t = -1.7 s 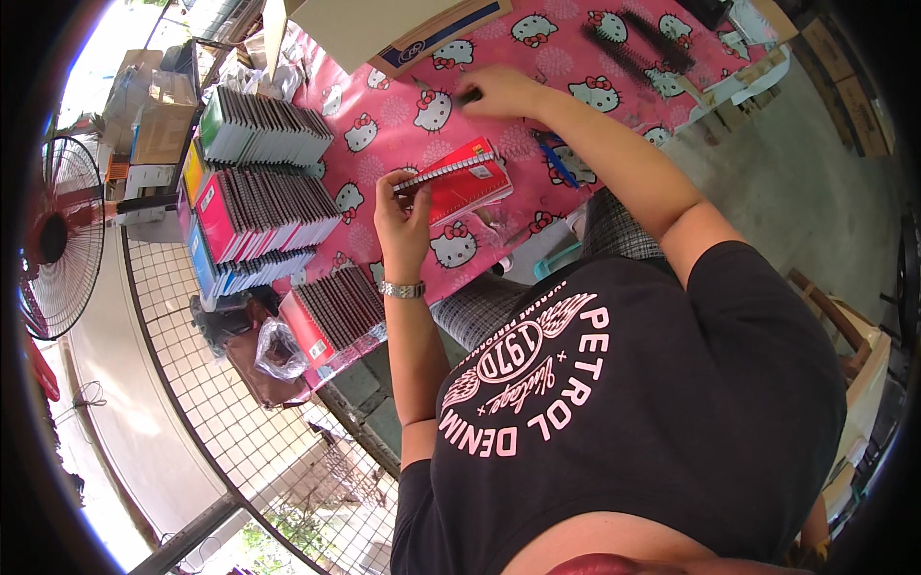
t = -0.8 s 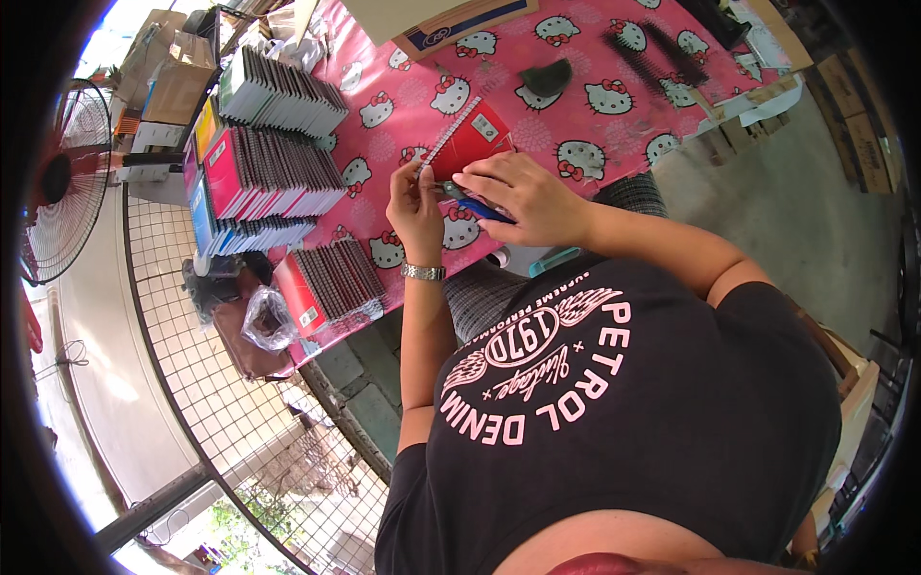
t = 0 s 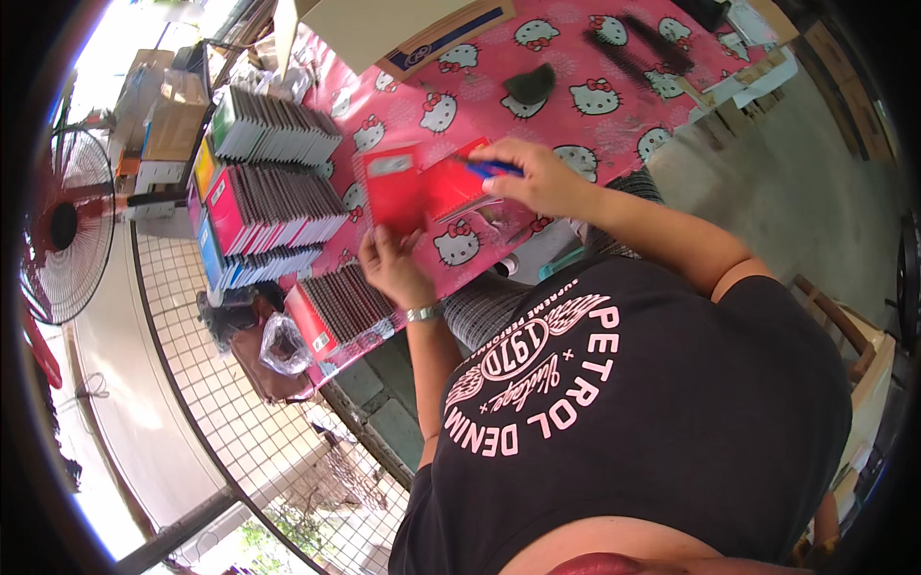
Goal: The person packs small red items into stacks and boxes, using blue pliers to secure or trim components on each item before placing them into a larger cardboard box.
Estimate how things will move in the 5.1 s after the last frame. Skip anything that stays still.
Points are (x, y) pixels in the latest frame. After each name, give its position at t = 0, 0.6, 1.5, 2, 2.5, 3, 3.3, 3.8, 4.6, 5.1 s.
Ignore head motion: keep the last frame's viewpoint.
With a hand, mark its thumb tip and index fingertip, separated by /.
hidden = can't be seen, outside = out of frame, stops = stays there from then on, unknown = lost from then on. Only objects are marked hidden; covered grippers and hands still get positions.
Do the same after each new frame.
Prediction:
blue-handled pliers: (488, 168) (563, 149) stops
dark green rubber pad: (530, 83) (530, 83) (530, 83) (530, 83) (530, 83) (473, 159) (481, 141) (462, 135) (426, 145) (534, 87)
red notebook: (394, 190) (400, 230) stops
red notebook: (453, 184) (453, 184) (480, 173) (481, 171) (483, 171) (479, 182) (477, 176) (461, 182) (458, 172) (452, 162)
black spiral coil: hidden (604, 44) (503, 145) (502, 145) (511, 160) (501, 168) (496, 165) (479, 157) (457, 164) (441, 153)
left hand: (381, 229)/(378, 226) (476, 205)/(466, 190) (464, 169)/(453, 160) (467, 163)/(458, 148) (477, 171)/(469, 156) (472, 179)/(453, 167) (472, 178)/(453, 165) (433, 180)/(418, 169) (433, 180)/(416, 167) (416, 180)/(412, 172)
right hand: (488, 185)/(474, 152) (608, 56)/(613, 46) (495, 148)/(477, 142) (499, 147)/(482, 141) (485, 128)/(479, 109) (496, 154)/(455, 147) (499, 152)/(464, 149) (468, 143)/(441, 145) (444, 145)/(415, 149) (542, 127)/(539, 85)

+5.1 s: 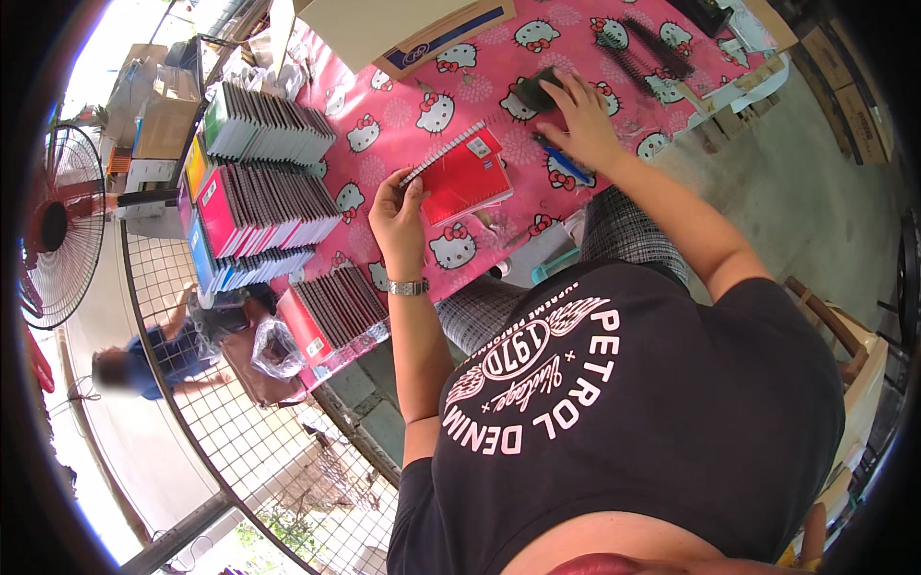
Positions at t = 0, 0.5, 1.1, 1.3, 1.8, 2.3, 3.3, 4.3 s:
blue-handled pliers: (563, 157) (471, 208) (541, 144) (569, 155) (575, 168) stops
dark green rubber pad: (538, 91) (538, 91) (538, 91) (538, 91) (538, 91) (538, 91) (538, 91) (501, 153)
red notebook: (455, 162) (461, 154) (382, 216) (391, 267) (396, 241) stops
red notebook: (476, 191) (476, 191) (476, 191) (476, 191) (475, 169) (495, 172) (499, 169) (462, 179)
black spiral coil: (442, 152) (444, 148) (383, 214) hidden hidden hidden hidden hidden
black spiral coil: hidden hidden hidden hidden (614, 49) (511, 155) (505, 159) (501, 176)
left hand: (416, 179)/(411, 170) (426, 190)/(416, 176) (357, 228)/(357, 214) (363, 226)/(365, 214) (482, 204)/(479, 188) (465, 176)/(461, 161) (485, 179)/(476, 156) (498, 185)/(473, 168)
right hand: (544, 129)/(543, 86) (488, 232)/(469, 182) (541, 173)/(534, 133) (565, 142)/(562, 109) (615, 53)/(615, 43) (510, 154)/(490, 143) (500, 170)/(484, 141) (523, 155)/(495, 156)

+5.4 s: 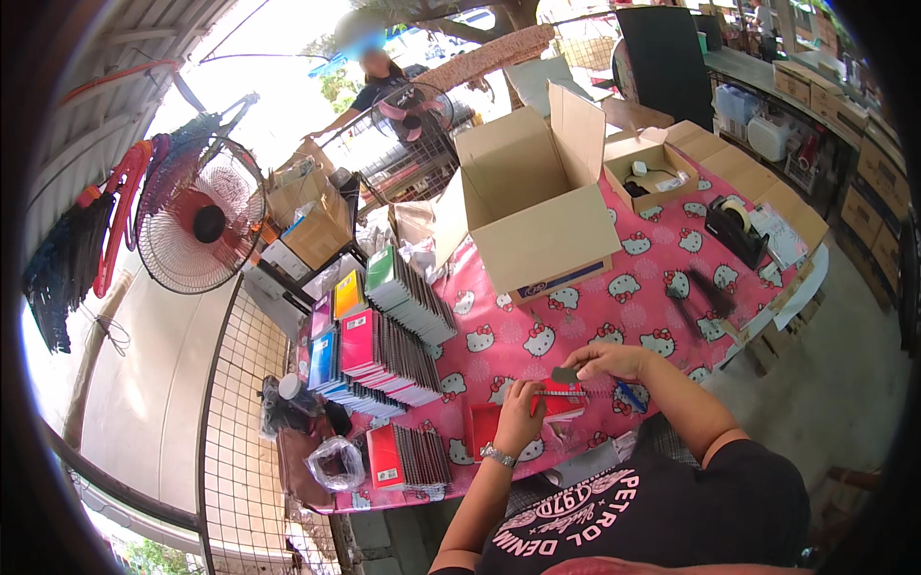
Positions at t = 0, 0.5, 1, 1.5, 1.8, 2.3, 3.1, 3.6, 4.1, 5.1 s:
blue-handled pliers: (629, 394) (629, 394) (629, 394) (633, 386) (562, 410) (538, 412) (648, 379) stops
dark green rubber pad: (566, 375) (563, 369) (599, 318) (620, 328) (620, 328) (620, 328) (620, 328) (620, 328) (620, 328) (605, 337)
red notebook: (555, 398) (555, 398) (555, 392) (558, 373) (557, 379) (555, 376) (490, 424) stops
black spiral coil: (567, 394) (566, 389) (555, 380) (553, 362) (555, 364) (549, 365) hidden hidden hidden hidden
black spiral coil: hidden hidden hidden hidden hidden hidden (682, 298) (651, 320) (589, 372) (577, 385)
left hand: (548, 399)/(543, 383) (540, 396)/(534, 381) (533, 388)/(527, 380) (538, 380)/(530, 375) (533, 382)/(528, 378) (527, 391)/(523, 381) (542, 411)/(534, 397) (550, 403)/(556, 392) (558, 382)/(553, 371) (569, 390)/(560, 379)
right hand: (583, 375)/(564, 371) (568, 380)/(553, 378) (591, 336)/(596, 320) (635, 386)/(643, 359) (576, 407)/(575, 378) (546, 414)/(540, 391) (683, 305)/(690, 298) (643, 323)/(637, 311) (593, 372)/(584, 365) (604, 348)/(600, 325)

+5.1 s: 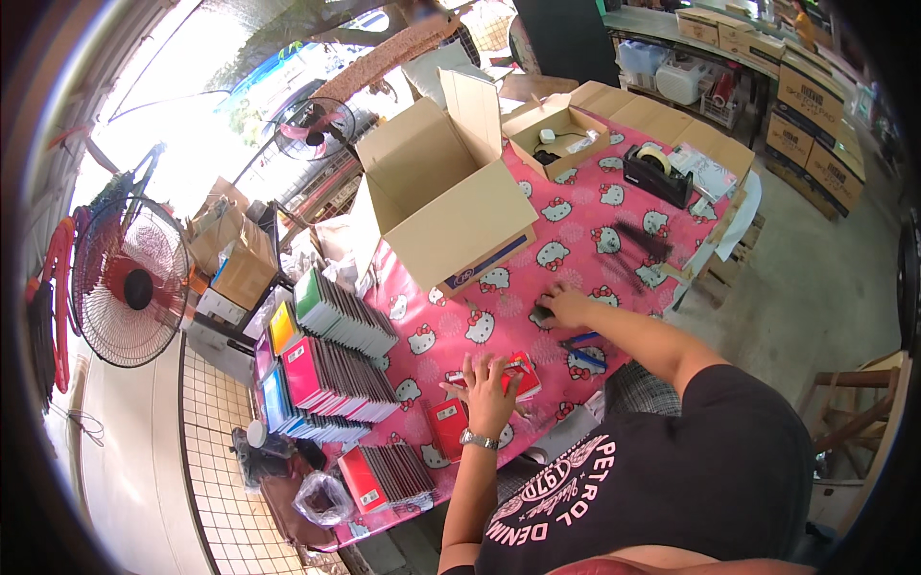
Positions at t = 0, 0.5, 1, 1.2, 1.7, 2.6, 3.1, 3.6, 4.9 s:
blue-handled pliers: (581, 348) (581, 348) (581, 348) (581, 348) (581, 348) (558, 372) (478, 399) (520, 361) (594, 333)
dark green rubber pad: (543, 310) (525, 356) (522, 347) (520, 344) (492, 361) (552, 303) stops
red notebook: (511, 378) (512, 380) (511, 383) (514, 381) (507, 380) (497, 360) (495, 358) (453, 379) (450, 422)
black spiral coil: (525, 365) (523, 370) (520, 367) (521, 364) (507, 368) (490, 345) (489, 350) (431, 381) hidden
left hand: (519, 371)/(507, 363) (525, 377)/(507, 366) (520, 376)/(500, 365) (509, 373)/(492, 364) (495, 378)/(477, 368) (471, 373)/(475, 371) (477, 378)/(473, 374) (439, 407)/(436, 405) (500, 375)/(497, 362)
right hand: (544, 321)/(535, 300) (535, 350)/(516, 349) (529, 352)/(509, 354) (525, 351)/(505, 353) (502, 359)/(485, 358) (570, 380)/(564, 352) (507, 405)/(493, 375) (525, 375)/(518, 356) (530, 356)/(516, 346)

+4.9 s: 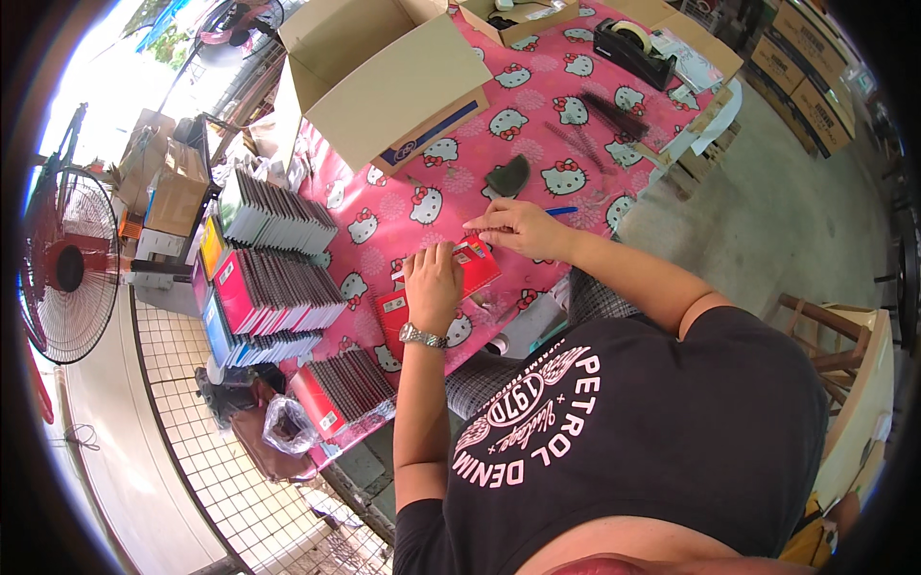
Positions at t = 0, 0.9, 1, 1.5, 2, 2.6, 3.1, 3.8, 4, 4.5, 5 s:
blue-handled pliers: (557, 213) (557, 213) (557, 213) (557, 213) (557, 213) (557, 213) (557, 213) (557, 213) (557, 213) (557, 213) (570, 245)
dark green rubber pad: (508, 177) (508, 177) (508, 177) (508, 177) (506, 178) (477, 246) (478, 239) (447, 253) (442, 250) (504, 179) (511, 175)
red notebook: (469, 266) (475, 266) (477, 265) (474, 267) (476, 261) (471, 271) (473, 273) (464, 274) (465, 269) (458, 244) (454, 245)
black spiral coil: (486, 233) (484, 251) (480, 254) (476, 255) (488, 254) (482, 260) (480, 265) (464, 259) (459, 255) (442, 238) (435, 235)
left hand: (454, 260)/(450, 245) (474, 263)/(464, 250) (474, 265)/(462, 252) (466, 262)/(454, 249) (469, 269)/(459, 258) (473, 273)/(453, 260) (474, 271)/(451, 258) (443, 273)/(432, 258) (441, 271)/(428, 259) (430, 261)/(426, 258) (425, 263)/(421, 259)
right hand: (488, 237)/(471, 227) (485, 263)/(463, 239) (486, 257)/(460, 234) (467, 245)/(460, 228) (499, 204)/(491, 171) (488, 252)/(457, 248) (486, 253)/(455, 251) (465, 249)/(442, 248) (455, 251)/(434, 251) (498, 204)/(495, 169) (540, 249)/(536, 217)

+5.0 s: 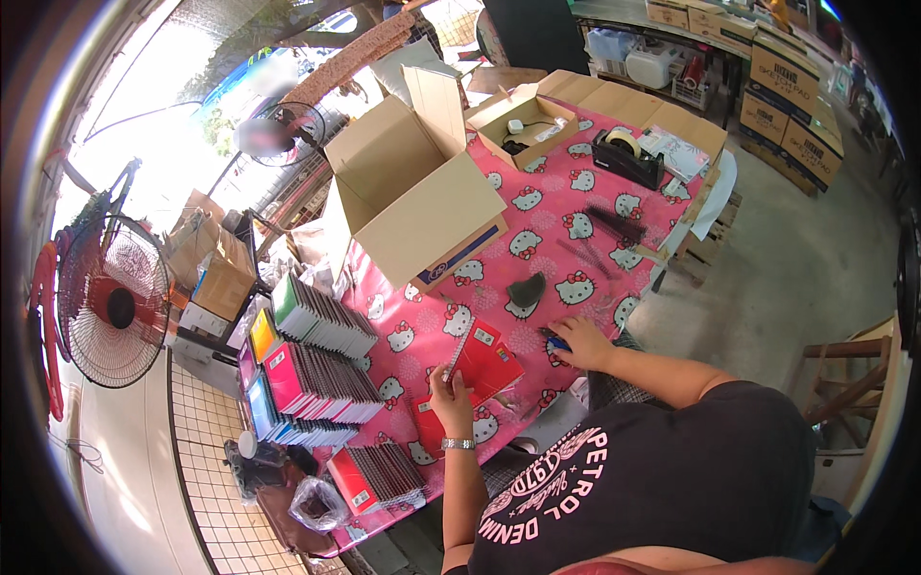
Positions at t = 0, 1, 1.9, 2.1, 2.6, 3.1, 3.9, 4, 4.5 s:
blue-handled pliers: (555, 341) (393, 417) (530, 337) (562, 331) stops
red notebook: (478, 354) (476, 348) (415, 428) (419, 428) (428, 427) stops
black spiral coil: (584, 256) (584, 256) (584, 256) (584, 256) (578, 237) (507, 350) (508, 348) (509, 351) (515, 352)
left hand: (454, 370)/(450, 367) (457, 374)/(452, 373) (406, 407)/(403, 398) (443, 393)/(430, 379) (497, 381)/(496, 370) (488, 364)/(484, 357) (490, 362)/(485, 352) (496, 361)/(489, 349) (498, 365)/(494, 357)
right hand: (556, 354)/(551, 326) (494, 397)/(471, 369) (551, 346)/(545, 324) (553, 286)/(555, 268) (570, 248)/(572, 244) (509, 349)/(499, 345) (509, 354)/(501, 351) (508, 352)/(499, 341) (504, 306)/(504, 278)

